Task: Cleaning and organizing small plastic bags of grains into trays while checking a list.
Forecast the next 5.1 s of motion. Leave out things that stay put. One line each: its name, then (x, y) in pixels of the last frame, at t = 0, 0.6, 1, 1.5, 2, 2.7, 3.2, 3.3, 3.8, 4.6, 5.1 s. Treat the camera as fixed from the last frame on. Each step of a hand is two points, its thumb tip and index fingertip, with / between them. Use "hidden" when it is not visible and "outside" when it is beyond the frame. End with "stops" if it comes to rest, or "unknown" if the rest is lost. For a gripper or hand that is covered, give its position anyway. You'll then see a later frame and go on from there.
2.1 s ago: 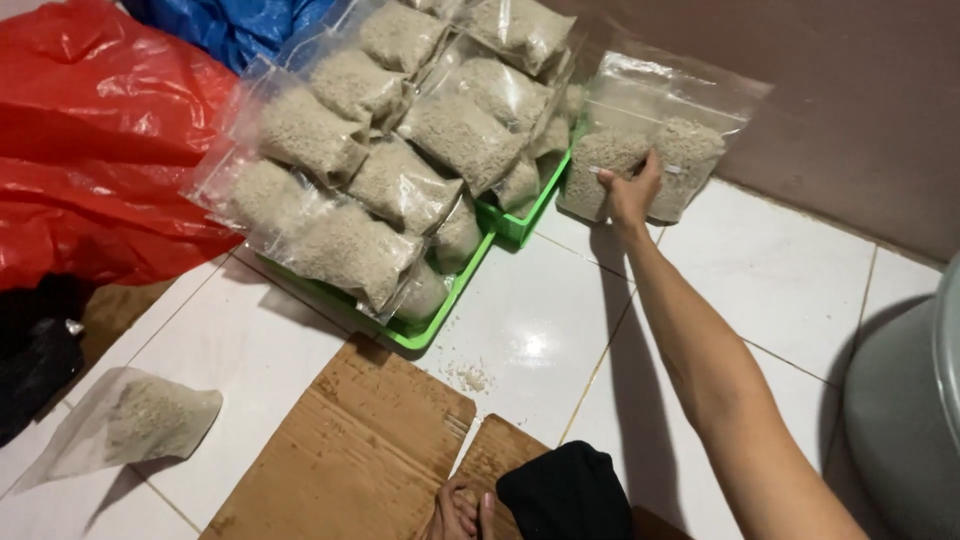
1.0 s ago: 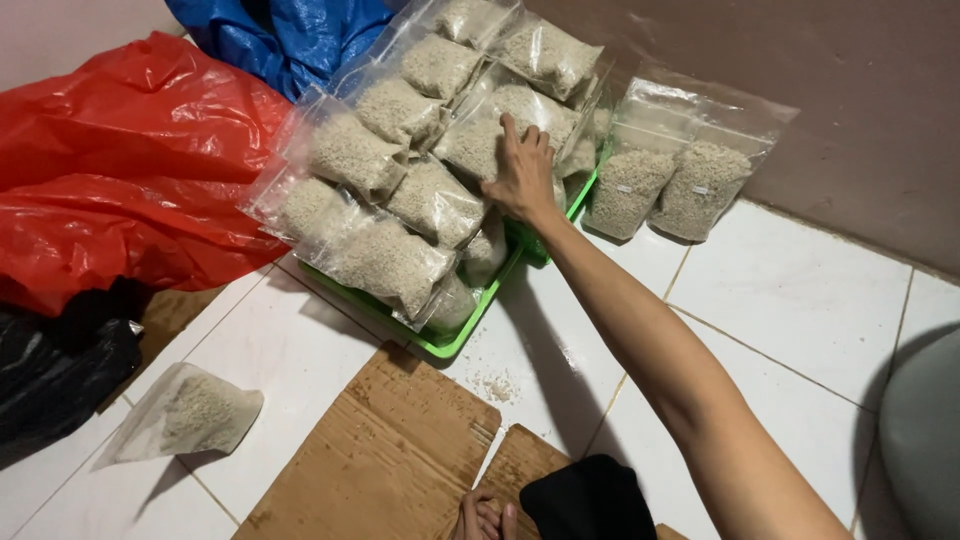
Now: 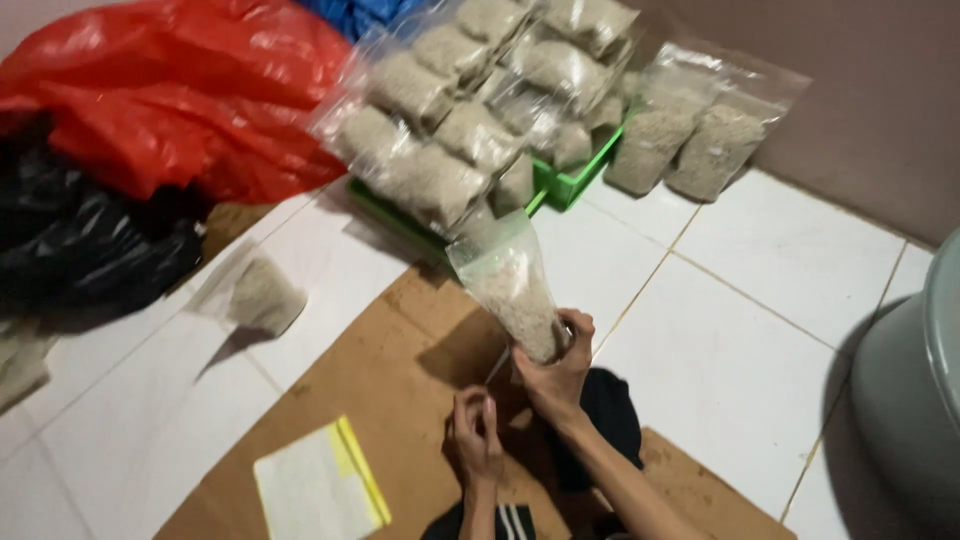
clear zip bag of grains: (513, 293) (503, 404) (507, 423) (513, 422) (512, 423) (499, 429) (500, 431) (507, 424) (515, 428) (514, 433) (514, 442)
left hand: (487, 410)/(487, 402) (499, 416)/(460, 398) (461, 398)/(480, 403) (467, 386)/(478, 398) (470, 386)/(484, 385) (469, 387)/(484, 393) (472, 403)/(485, 387) (470, 389)/(485, 388) (481, 390)/(480, 394) (469, 405)/(471, 399) (507, 415)/(492, 411)
right hand: (521, 346)/(561, 314) (530, 384)/(548, 341) (537, 385)/(566, 396) (526, 375)/(562, 393) (520, 369)/(569, 338) (469, 381)/(508, 388) (462, 384)/(494, 314) (505, 368)/(549, 308) (531, 387)/(541, 376) (526, 392)/(532, 390) (516, 400)/(522, 396)

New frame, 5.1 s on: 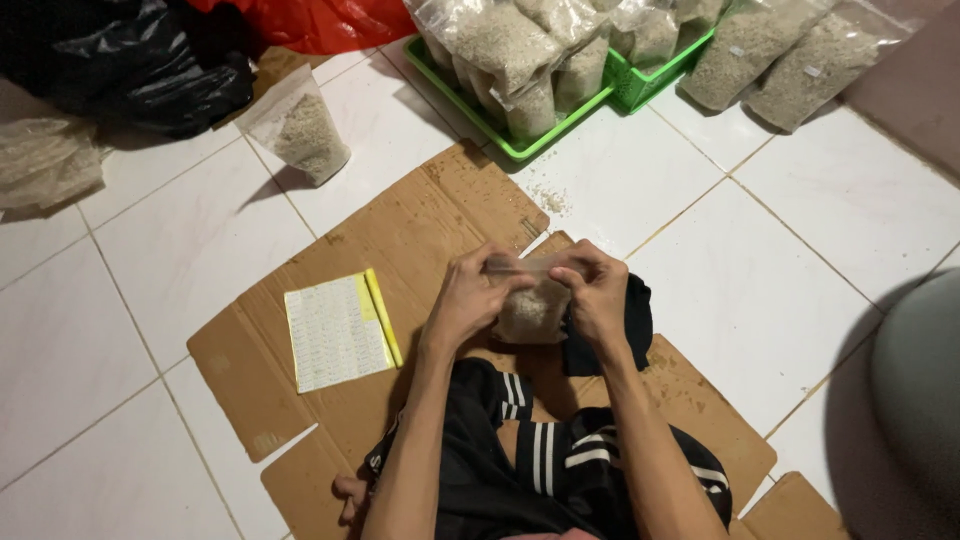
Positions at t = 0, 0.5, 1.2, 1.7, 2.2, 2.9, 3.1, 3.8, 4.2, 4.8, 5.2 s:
clear zip bag of grains: (531, 306) (533, 305) (533, 294) (517, 280) (439, 254) (415, 264) (412, 262) (441, 256) (453, 258) (471, 268) (486, 223)
black cloth: (624, 324) (624, 324) (624, 324) (624, 324) (522, 255) (461, 279) (475, 247) (475, 245) (440, 158) (438, 160) (436, 231)
left hand: (530, 279)/(517, 273) (524, 277)/(528, 271) (522, 249)/(516, 254) (532, 293)/(492, 270) (444, 238)/(407, 251) (427, 269)/(395, 281) (421, 262)/(387, 271) (440, 252)/(411, 277) (467, 267)/(425, 276) (472, 269)/(431, 269) (465, 302)/(441, 291)
right hand: (542, 269)/(549, 267) (550, 273)/(560, 268) (564, 261)/(575, 259) (564, 298)/(596, 264) (607, 299)/(613, 274) (547, 362)/(518, 304) (552, 322)/(536, 302) (536, 321)/(540, 295) (581, 245)/(583, 225) (568, 266)/(570, 250) (461, 305)/(444, 268)

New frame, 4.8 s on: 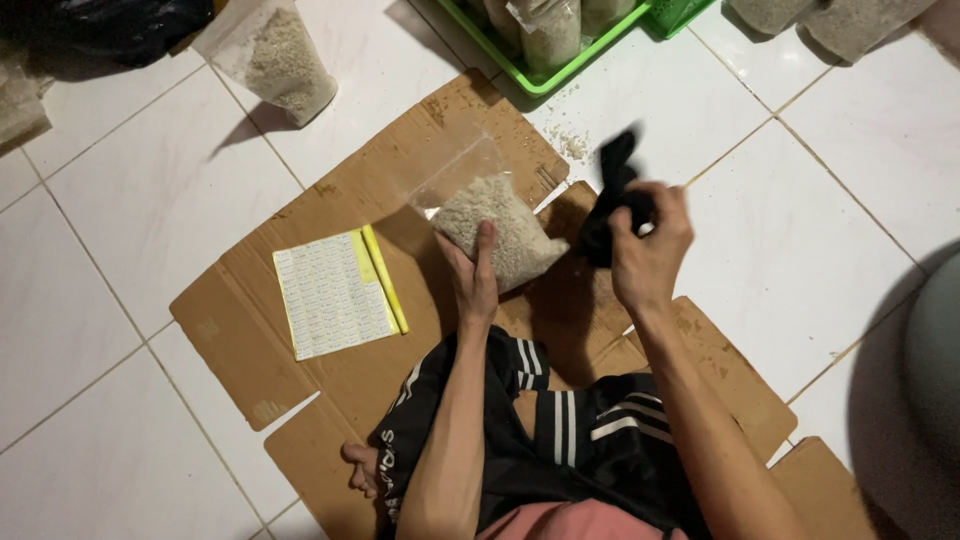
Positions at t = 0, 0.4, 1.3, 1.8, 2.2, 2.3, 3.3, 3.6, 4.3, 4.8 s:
clear zip bag of grains: (490, 222) (504, 167) (533, 228) (502, 254) (505, 239) (485, 175) (484, 220) (499, 227) (507, 233) (498, 234)
black cloth: (615, 202) (485, 222) (579, 241) (522, 211) (545, 208) (505, 229) (564, 286) (594, 229) (590, 243) (579, 273)
left hand: (494, 226)/(445, 221) (481, 256)/(454, 242) (496, 224)/(486, 200) (499, 270)/(521, 252) (508, 252)/(525, 242) (510, 277)/(513, 274) (493, 257)/(507, 259) (509, 269)/(522, 273) (520, 255)/(528, 268) (502, 269)/(518, 258)
right hand: (605, 224)/(608, 205) (483, 270)/(464, 227) (535, 289)/(551, 236) (500, 260)/(511, 185) (530, 236)/(542, 195) (505, 274)/(503, 216) (562, 272)/(574, 277) (586, 218)/(604, 233) (597, 232)/(613, 237) (574, 270)/(585, 262)

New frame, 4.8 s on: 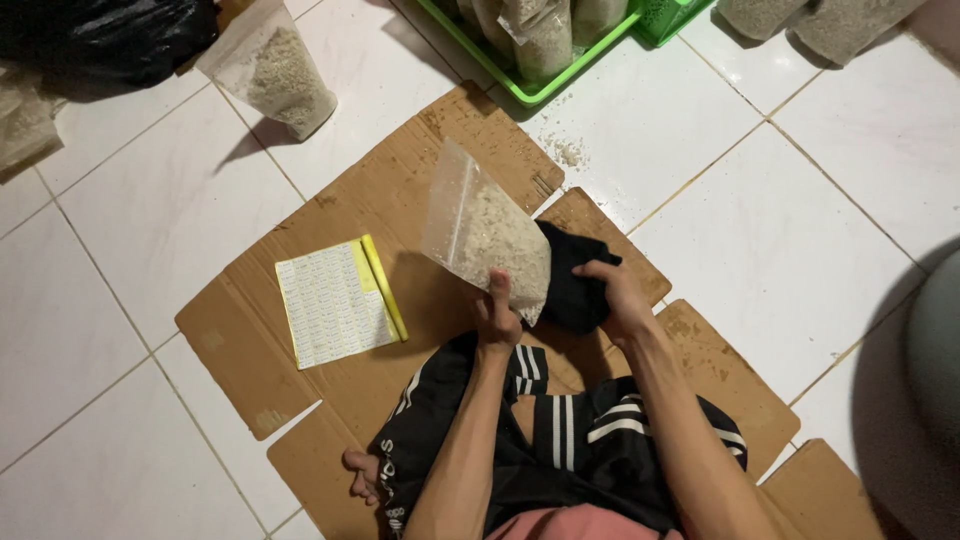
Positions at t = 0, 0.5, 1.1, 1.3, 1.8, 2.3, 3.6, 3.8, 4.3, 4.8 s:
clear zip bag of grains: (492, 240) (459, 236) (482, 238) (456, 196) (481, 235) (503, 257) (509, 248) (507, 249) (534, 223) (528, 230)
black cloth: (573, 278) (613, 311) (583, 237) (517, 230) (528, 235) (527, 203) (612, 305) (636, 322) stops
left hand: (496, 274)/(512, 264) (470, 244)/(489, 262) (482, 251)/(495, 255) (495, 284)/(482, 250) (489, 276)/(500, 257) (482, 259)/(498, 233) (452, 251)/(484, 223) (455, 243)/(486, 218) (488, 235)/(488, 224) (531, 251)/(488, 233)
right hand: (569, 274)/(580, 266) (628, 310)/(622, 291) (600, 244)/(625, 234) (485, 286)/(476, 231) (522, 281)/(516, 228) (521, 239)/(514, 194) (637, 306)/(637, 266) (588, 264)/(604, 220) (532, 279)/(542, 220) (536, 259)/(551, 227)

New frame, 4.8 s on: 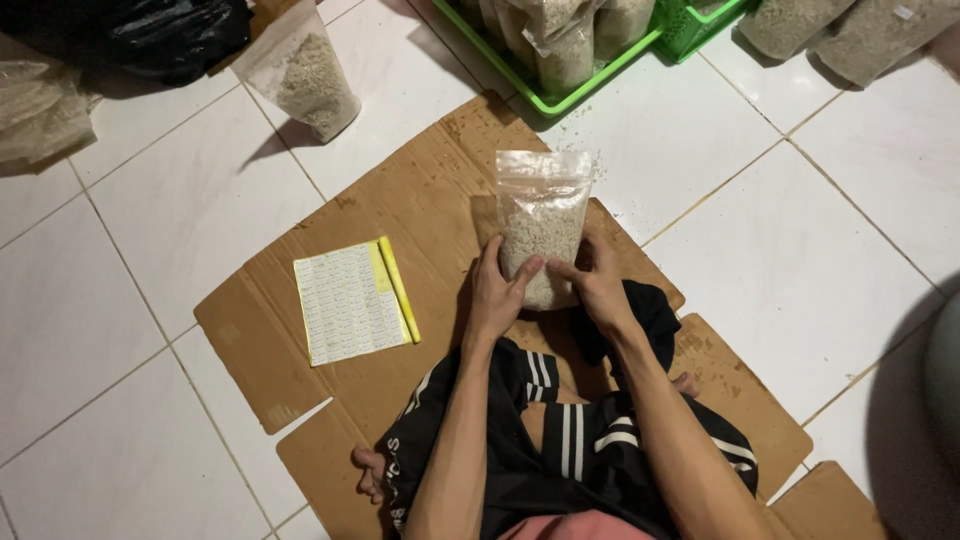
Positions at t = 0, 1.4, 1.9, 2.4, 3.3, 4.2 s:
clear zip bag of grains: (540, 234) (581, 297) stops
white and yellow label sheet: (354, 300) (354, 300) (354, 300) (358, 305) (542, 229) (557, 200)
left hand: (543, 253)/(500, 235) (739, 216)/(750, 173) (431, 275)/(415, 253) (357, 324)/(279, 303) (523, 227)/(503, 204) (565, 241)/(556, 234)
right hand: (548, 261)/(563, 230) (818, 205)/(819, 141) (587, 228)/(585, 218) (565, 241)/(564, 225) (584, 231)/(585, 220) (577, 240)/(580, 229)

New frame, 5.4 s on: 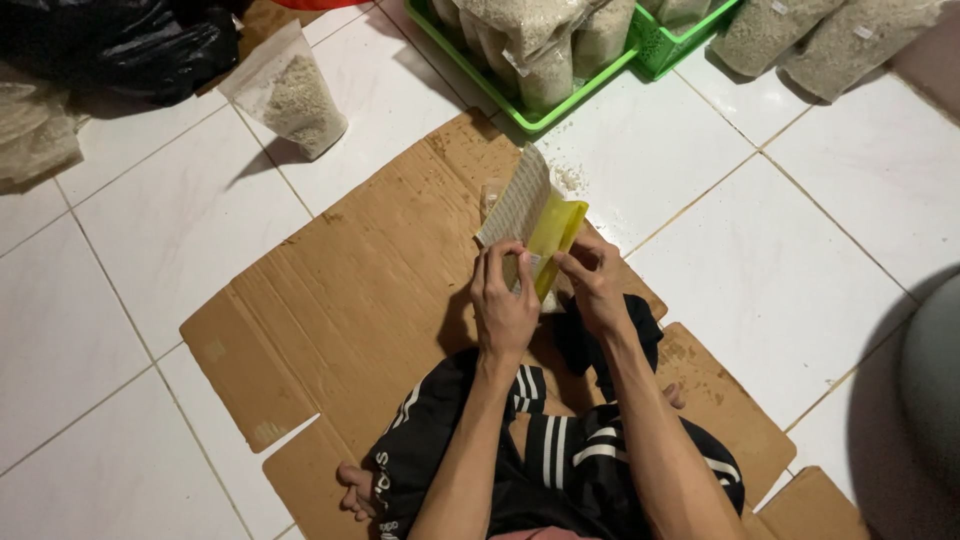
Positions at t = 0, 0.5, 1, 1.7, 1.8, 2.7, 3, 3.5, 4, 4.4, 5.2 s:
clear zip bag of grains: (549, 300) (549, 300) (549, 300) (549, 300) (549, 300) (525, 255) (521, 255) (521, 257) (523, 257) (524, 256) (535, 244)
white and yellow label sheet: (531, 222) (531, 218) (529, 221) (415, 288) (396, 313) stops
left hand: (523, 252)/(524, 254) (522, 253)/(525, 259) (517, 257)/(523, 261) (426, 258)/(434, 260) (423, 257)/(432, 259) (520, 239)/(516, 223) (520, 242)/(517, 223) (516, 241)/(512, 224) (517, 242)/(498, 216) (510, 241)/(491, 214) (526, 246)/(505, 218)
right hand: (554, 256)/(549, 240) (557, 258)/(550, 244) (554, 256)/(547, 244) (488, 258)/(487, 224) (494, 260)/(515, 210) (529, 239)/(534, 237) (529, 240)/(535, 237) (527, 241)/(535, 235) (531, 241)/(535, 237) (533, 240)/(541, 235) (533, 255)/(564, 224)

